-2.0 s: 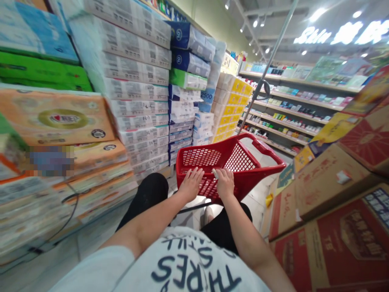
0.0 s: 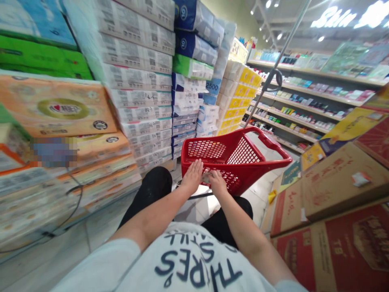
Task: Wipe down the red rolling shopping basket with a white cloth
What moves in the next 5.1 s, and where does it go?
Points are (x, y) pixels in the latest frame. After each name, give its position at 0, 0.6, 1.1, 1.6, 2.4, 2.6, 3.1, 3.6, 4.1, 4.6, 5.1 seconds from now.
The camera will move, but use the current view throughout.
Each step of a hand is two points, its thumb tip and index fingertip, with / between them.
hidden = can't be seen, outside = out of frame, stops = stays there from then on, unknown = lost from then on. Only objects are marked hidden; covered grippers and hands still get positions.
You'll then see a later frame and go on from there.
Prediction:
white cloth: (206, 178) (206, 174) (206, 180) (207, 179) (216, 177) (221, 180) (226, 185) (228, 176) (210, 180) (201, 180) (198, 175)
left hand: (198, 176)/(203, 163) (198, 177)/(202, 164) (193, 173)/(199, 160) (191, 185)/(199, 174) (199, 187)/(208, 179) (201, 185)/(210, 177) (205, 185)/(215, 178) (209, 186)/(212, 174) (200, 186)/(201, 174) (192, 187)/(193, 175) (191, 186)/(190, 174)
right hand: (210, 179)/(205, 176) (208, 177)/(203, 174) (209, 181)/(205, 178) (207, 180)/(204, 178) (220, 182)/(216, 178) (222, 183)/(219, 180) (225, 183)/(223, 182) (231, 181)/(229, 176) (211, 182)/(208, 178) (200, 180)/(197, 178) (197, 178)/(196, 177)

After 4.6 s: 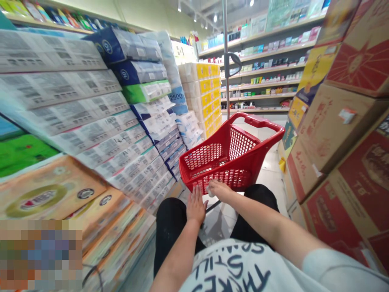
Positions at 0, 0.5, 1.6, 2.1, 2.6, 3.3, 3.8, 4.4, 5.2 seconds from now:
white cloth: (210, 190) (205, 186) (209, 178) (215, 180) (213, 177) (214, 180) (214, 179) (213, 182) (215, 183)
left hand: (206, 200)/(201, 188) (204, 200)/(198, 189) (207, 183)/(199, 172) (205, 185)/(201, 173) stops
right hand: (209, 190)/(206, 190) (206, 190)/(204, 190) (211, 185)/(207, 183) (213, 186)/(210, 185) (212, 185)/(208, 183) (214, 183)/(212, 182) stops

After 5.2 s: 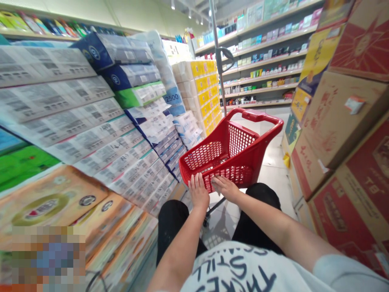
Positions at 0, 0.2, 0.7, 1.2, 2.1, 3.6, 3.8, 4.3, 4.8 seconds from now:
left hand: (202, 186)/(200, 174) (203, 186)/(201, 174) (203, 187)/(201, 175) (203, 188)/(201, 176) (203, 189)/(200, 176) (204, 187)/(200, 176) (204, 184)/(200, 175) (202, 181)/(201, 175) (204, 176)/(200, 168)

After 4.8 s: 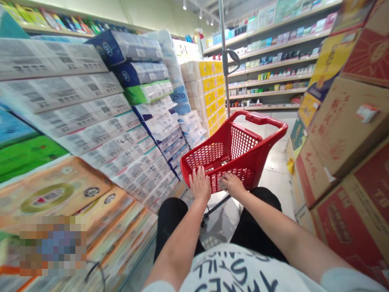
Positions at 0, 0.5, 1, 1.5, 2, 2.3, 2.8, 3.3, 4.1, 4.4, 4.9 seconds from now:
white cloth: (222, 182) (217, 182) (215, 186) (216, 187) (217, 188) (218, 189) (219, 189) (215, 174) (219, 176) (221, 176) (217, 177)
left hand: (206, 176)/(203, 168) (204, 175)/(204, 170) (204, 180)/(202, 171) (210, 188)/(204, 175) (213, 189)/(204, 176) (212, 188)/(204, 176) (210, 187)/(204, 175) (205, 179)/(201, 166) (204, 178)/(201, 167) (202, 170)/(202, 169) (201, 172)/(202, 171)
right hand: (223, 184)/(219, 181) (222, 183)/(217, 181) (216, 186)/(212, 185) (216, 188)/(212, 186) (220, 187)/(214, 186) (220, 188)/(215, 187) (218, 187)/(215, 187) (215, 178)/(213, 176) (219, 176)/(215, 175) (222, 178)/(219, 176) (219, 179)/(215, 178)

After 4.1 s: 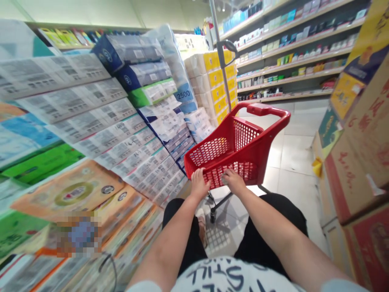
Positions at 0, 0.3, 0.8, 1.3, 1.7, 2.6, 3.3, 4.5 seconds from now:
white cloth: (224, 178) (226, 179) (222, 180) (210, 182) (212, 187) (226, 185) (223, 182) (228, 179)
left hand: (208, 180)/(205, 169) (206, 172)/(207, 171) (203, 175)/(205, 173) (203, 175)/(205, 174) (203, 176)/(205, 175) (214, 173)/(214, 167) (212, 172)/(212, 171) (213, 173)/(213, 171)
right hand: (224, 179)/(220, 177) (228, 181)/(224, 179) (223, 183)/(219, 181) (209, 185)/(207, 185) (214, 187)/(210, 186) (228, 185)/(224, 183) (229, 179)/(223, 176) (233, 177)/(229, 173)

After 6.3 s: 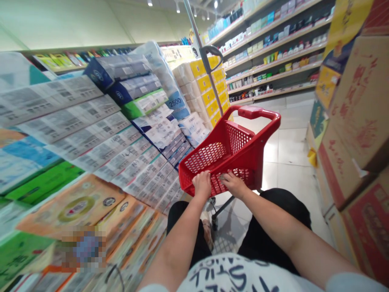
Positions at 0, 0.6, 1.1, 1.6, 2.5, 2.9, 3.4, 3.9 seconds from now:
white cloth: (222, 178) (221, 187) (222, 185) (220, 178) (225, 178) (224, 183) (225, 178) (222, 184)
right hand: (224, 183)/(219, 182) (222, 192)/(219, 191) (225, 189)/(219, 188) (223, 180)/(219, 178) (228, 182)/(223, 177) (227, 183)/(223, 181) (228, 181)/(223, 177) (227, 183)/(221, 178)

